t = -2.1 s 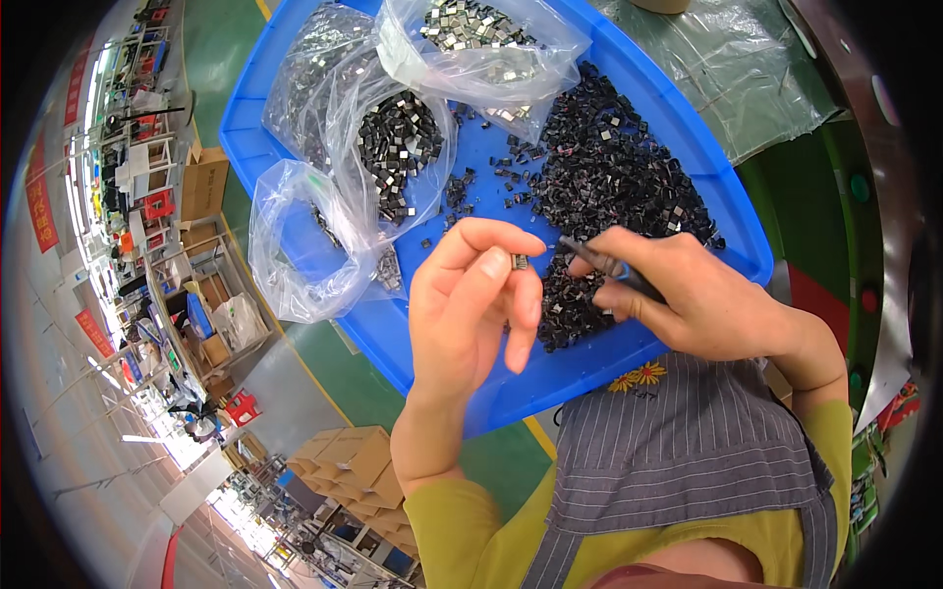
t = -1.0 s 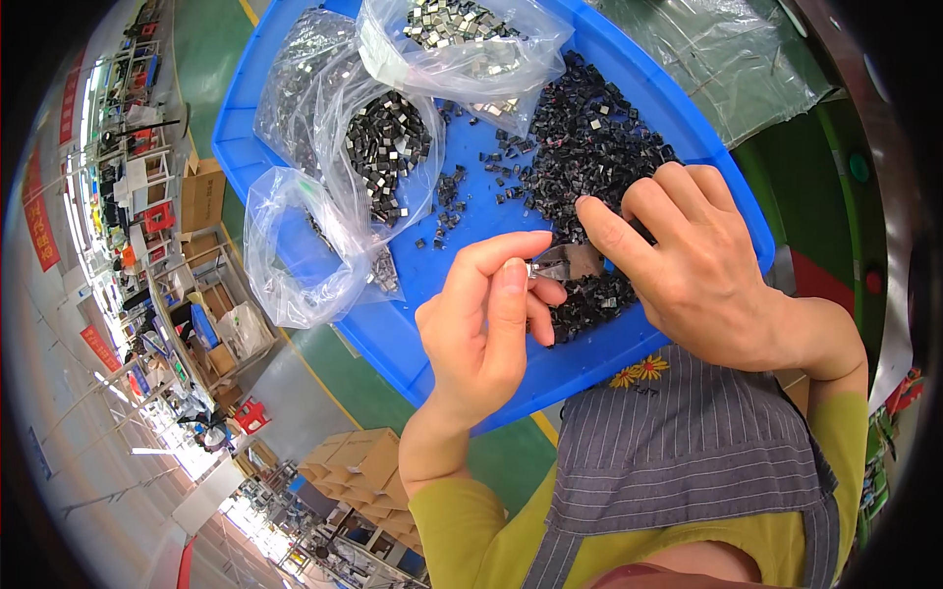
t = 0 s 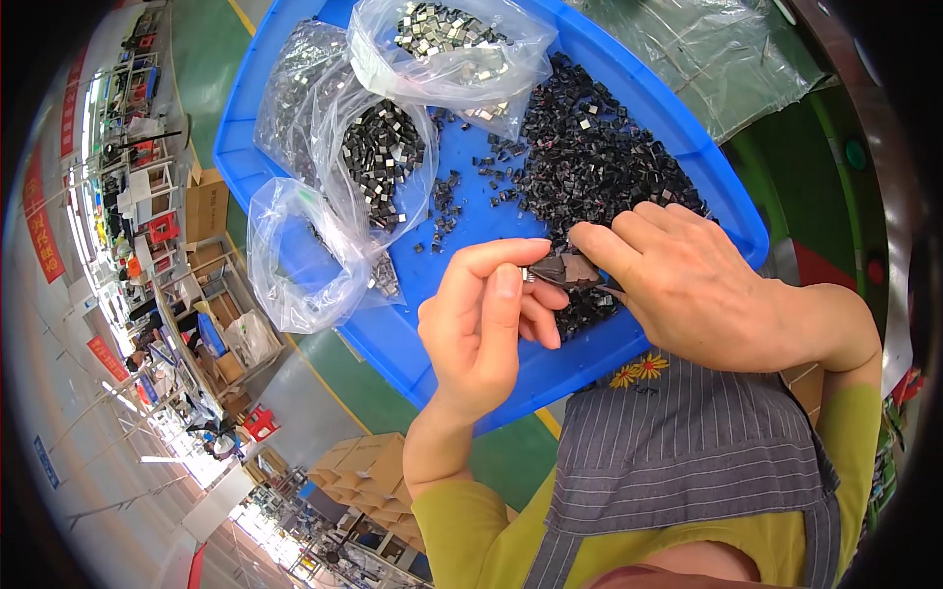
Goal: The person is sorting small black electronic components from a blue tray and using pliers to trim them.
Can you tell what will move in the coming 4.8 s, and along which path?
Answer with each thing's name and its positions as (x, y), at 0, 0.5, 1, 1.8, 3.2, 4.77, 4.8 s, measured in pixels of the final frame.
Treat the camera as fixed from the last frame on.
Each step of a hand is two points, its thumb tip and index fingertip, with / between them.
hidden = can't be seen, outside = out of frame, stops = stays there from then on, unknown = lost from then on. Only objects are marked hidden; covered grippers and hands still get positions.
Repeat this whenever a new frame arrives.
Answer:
left hand: (506, 265)/(532, 243) (505, 268)/(527, 240) (503, 274)/(524, 243) (484, 269)/(517, 235) (506, 270)/(540, 246) (520, 271)/(549, 250) (519, 271)/(548, 249)
right hand: (629, 278)/(605, 249) (631, 251)/(585, 199) (632, 255)/(595, 205) (638, 262)/(606, 228) (643, 246)/(597, 200) (647, 257)/(603, 209) (647, 255)/(604, 207)

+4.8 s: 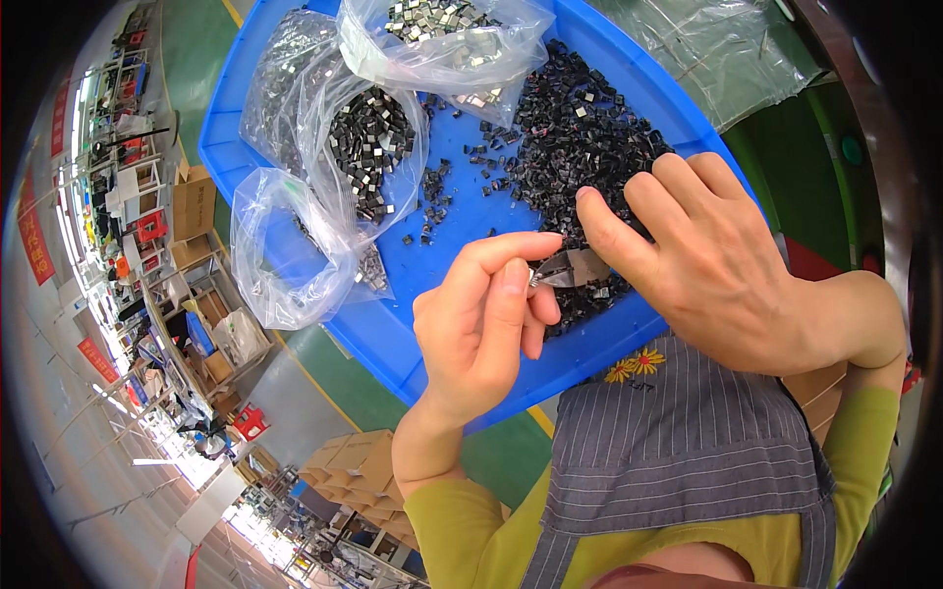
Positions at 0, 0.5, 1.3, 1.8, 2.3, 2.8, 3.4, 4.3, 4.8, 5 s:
cutting pliers with black and blue handles: (586, 267) (586, 273) (619, 220) (661, 229) (763, 156) (756, 193) (580, 214) (594, 209) stops
small black and silver component: (532, 277) (532, 280) (521, 243) hidden hidden hidden hidden hidden hidden hidden
small black and silver component: hidden hidden hidden hidden hidden hidden (493, 200) (546, 213) stops
left hand: (515, 261)/(545, 238) (517, 267)/(543, 243) (504, 237)/(506, 198) (415, 173)/(415, 160) (401, 136)/(392, 134) (408, 162)/(394, 158) (489, 212)/(487, 183) (541, 228)/(531, 168) stops
right hand: (646, 246)/(603, 195) (647, 280)/(615, 242) (616, 258)/(603, 219) (650, 246)/(619, 186) (691, 187)/(690, 131) (694, 221)/(681, 164) (594, 242)/(573, 204) (592, 245)/(562, 190) stops

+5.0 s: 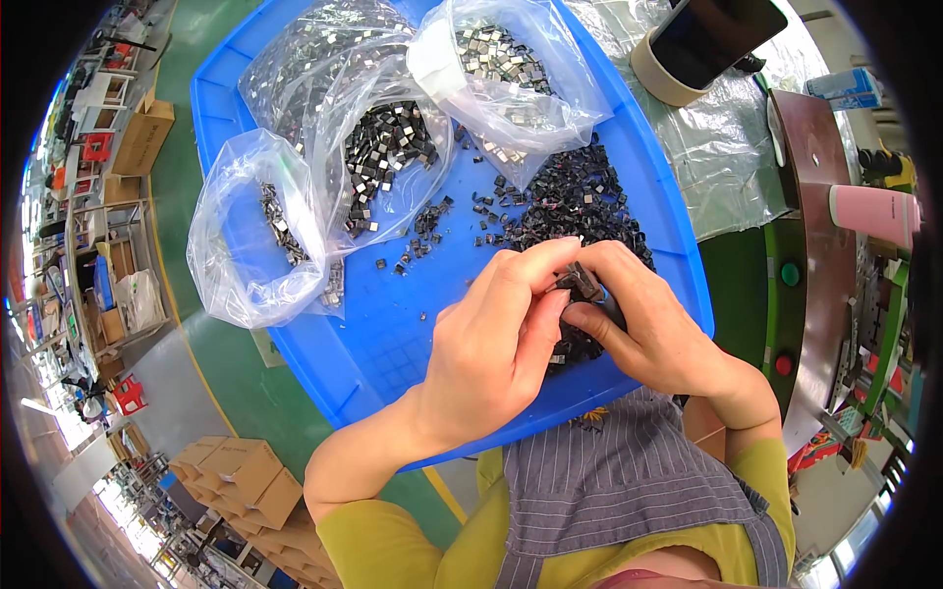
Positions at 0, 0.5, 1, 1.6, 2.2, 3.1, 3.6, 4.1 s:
cutting pliers with black and blue handles: (589, 287) (592, 287) (594, 289) (586, 295) (565, 307) (566, 312) stops
small black and silver component: (563, 281) (565, 279) (572, 280) (554, 286) (541, 287) (548, 294) (534, 301) (537, 310)
left hand: (550, 291)/(567, 238) (548, 288)/(566, 236) (564, 289)/(586, 250) (548, 296)/(550, 254) (527, 288)/(517, 270) (534, 297)/(529, 281) (524, 308)/(527, 293) (524, 306)/(529, 302)
right hand: (572, 313)/(564, 264) (571, 315)/(572, 273) (573, 311)/(583, 283) (573, 328)/(569, 313) (566, 339)/(564, 317) (567, 350)/(571, 326) (568, 348)/(573, 323) (575, 356)/(570, 323)

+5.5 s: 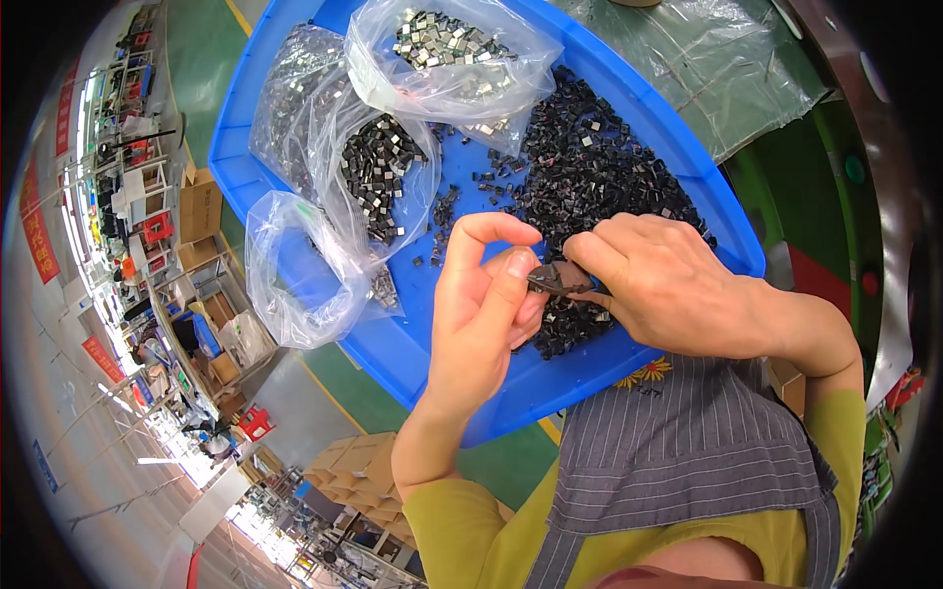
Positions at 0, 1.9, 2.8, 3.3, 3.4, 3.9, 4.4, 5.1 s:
cutting pliers with black and blue handles: (570, 278) (575, 283) (575, 281) (575, 276) (574, 286) (574, 276) (581, 251) (575, 258)
small black and silver component: (532, 278) (523, 300) (529, 294) (532, 289) (532, 288) (530, 282) (512, 269) (527, 276)
left hand: (521, 253)/(523, 226) (507, 281)/(512, 259) (509, 277)/(516, 261) (515, 266)/(521, 245) (531, 270)/(537, 251) (508, 267)/(518, 228) (516, 285)/(501, 230) (536, 283)/(522, 240)
right hand: (581, 290)/(597, 262) (629, 262)/(583, 218) (627, 255)/(584, 204) (616, 251)/(573, 203) (610, 253)/(565, 209) (584, 304)/(581, 274) (610, 260)/(571, 215) (613, 250)/(573, 204)

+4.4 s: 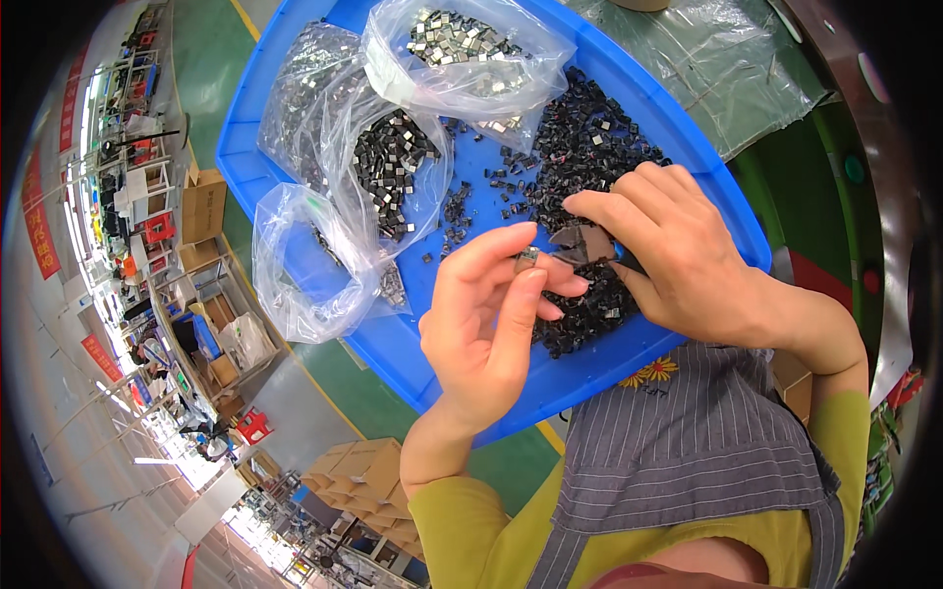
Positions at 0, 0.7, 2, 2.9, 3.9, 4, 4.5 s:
cutting pliers with black and blue handles: (592, 244) (586, 252) (581, 264) (579, 273) (582, 257) stops
small black and silver component: (528, 258) (542, 267) (534, 265) (536, 277) stops
left hand: (532, 273)/(518, 220) (549, 275)/(537, 231) (531, 280)/(531, 237) (543, 280)/(532, 245) (541, 276)/(531, 235) (544, 276)/(533, 236) (543, 283)/(537, 243)
right hand: (620, 254)/(584, 207) (623, 245)/(585, 198) (597, 283)/(598, 255) (608, 281)/(607, 270) (609, 255)/(607, 242) (613, 252)/(612, 240) (613, 263)/(609, 251)

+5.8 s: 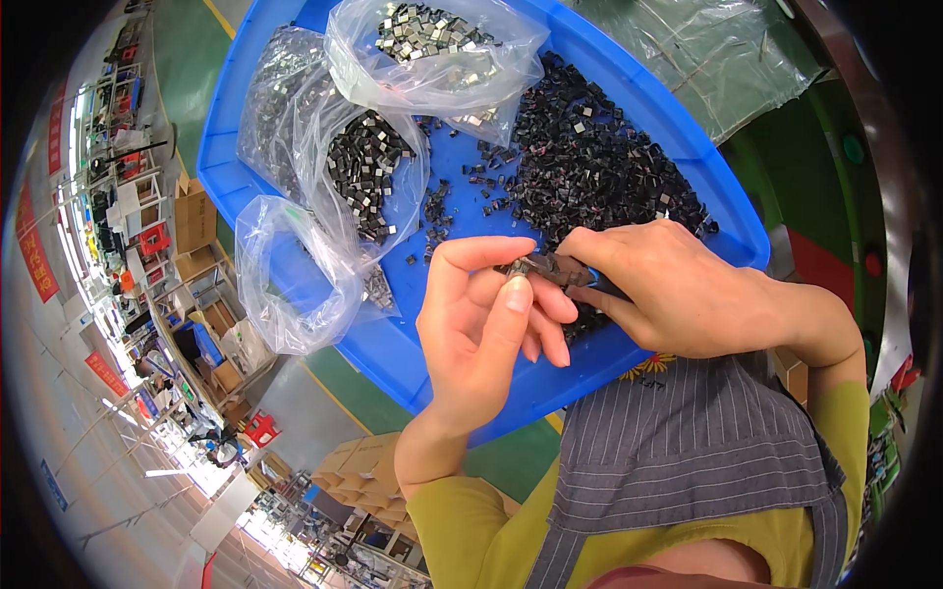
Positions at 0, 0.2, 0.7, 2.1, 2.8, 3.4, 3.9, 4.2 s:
cutting pliers with black and blue handles: (570, 271) (568, 265) (565, 254) (585, 287) (582, 271) (586, 265) (596, 255) (593, 271)
small black and silver component: (517, 269) (517, 268) (524, 269) (529, 279) (531, 262) (538, 258) (547, 265) (527, 261)
left hand: (513, 280)/(516, 239) (517, 282)/(516, 237) (530, 277)/(517, 235) (526, 287)/(518, 203) (524, 269)/(530, 261) (515, 275)/(519, 249) (538, 281)/(531, 268) (511, 273)/(503, 261)
right hand: (585, 295)/(597, 274) (587, 287)/(594, 263) (601, 247)/(599, 237) (589, 334)/(586, 311) (579, 315)/(584, 300) (587, 304)/(587, 275) (593, 297)/(579, 274) (595, 319)/(585, 291)

